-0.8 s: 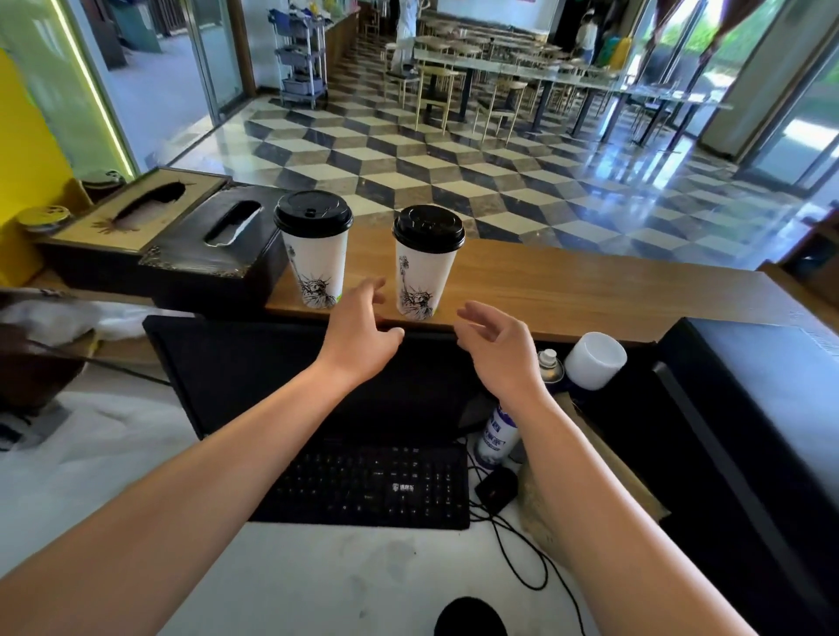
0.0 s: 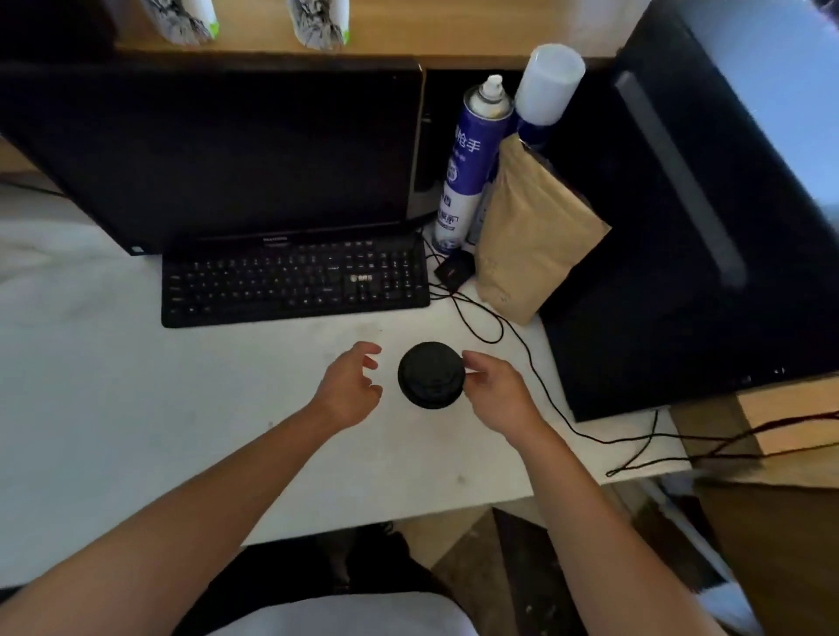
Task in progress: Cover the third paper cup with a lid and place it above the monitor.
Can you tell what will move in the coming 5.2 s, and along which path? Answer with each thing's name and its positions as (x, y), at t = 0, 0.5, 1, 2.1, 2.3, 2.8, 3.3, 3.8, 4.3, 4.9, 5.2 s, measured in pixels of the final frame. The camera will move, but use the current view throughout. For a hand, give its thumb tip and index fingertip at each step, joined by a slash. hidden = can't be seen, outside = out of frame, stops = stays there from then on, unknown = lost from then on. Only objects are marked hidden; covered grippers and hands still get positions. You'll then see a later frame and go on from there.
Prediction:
white printed paper cup with black lid: (431, 375) (408, 376) (350, 439) (359, 409) (358, 398) (355, 402) (347, 407) (346, 401) (343, 406) (338, 405) (334, 399)
left hand: (376, 390)/(378, 354) (421, 408)/(398, 360) (365, 458)/(377, 417) (390, 453)/(372, 385) (380, 442)/(355, 372) (322, 398)/(343, 376) (298, 394)/(320, 386) (295, 392)/(310, 388) (303, 390)/(320, 375) (295, 385)/(304, 392) (288, 380)/(311, 382)
right hand: (467, 381)/(458, 360) (449, 379)/(433, 355) (386, 397)/(366, 363) (354, 372)/(366, 370) (393, 347)/(374, 362) (381, 377)/(358, 377) (370, 382)/(353, 387) (374, 398)/(362, 391) (374, 390)/(360, 394) (372, 397)/(357, 401) (351, 392)/(348, 383)

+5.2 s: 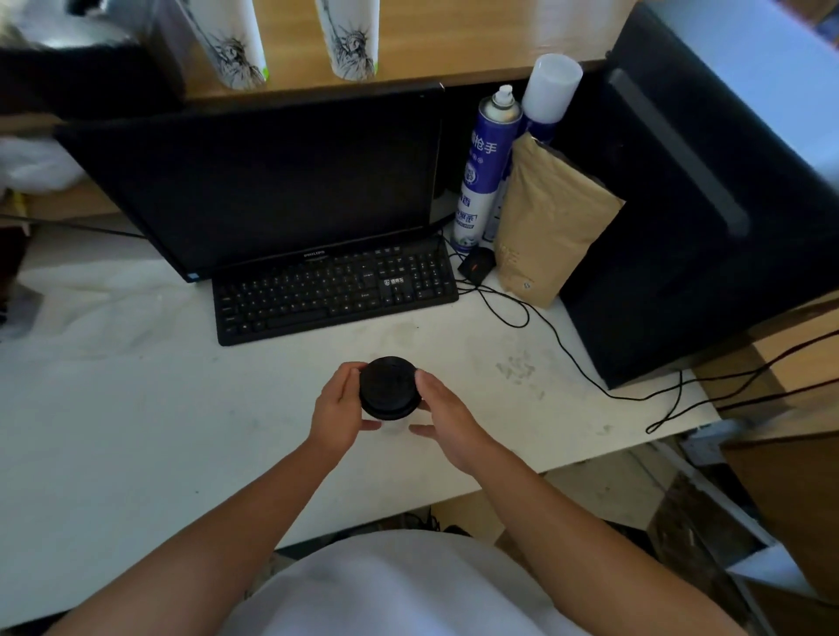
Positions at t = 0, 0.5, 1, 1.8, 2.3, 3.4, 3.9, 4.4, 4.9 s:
white printed paper cup with black lid: (389, 389) (411, 383) (470, 331) (417, 338) (398, 333) (359, 307) (459, 171) (483, 8) outside
left hand: (352, 372)/(372, 372) (336, 418)/(304, 398) (338, 469)/(281, 417) (413, 383)/(384, 329) (391, 370)/(383, 321) (345, 338)/(336, 288) (443, 207)/(428, 141) (469, 60)/outside (444, 49)/outside
right hand: (412, 375)/(403, 371) (402, 415)/(405, 353) (450, 345)/(442, 317) (385, 364)/(436, 315) (372, 368)/(422, 319) (369, 333)/(388, 294) (475, 199)/(488, 155) (499, 36)/outside (485, 11)/outside

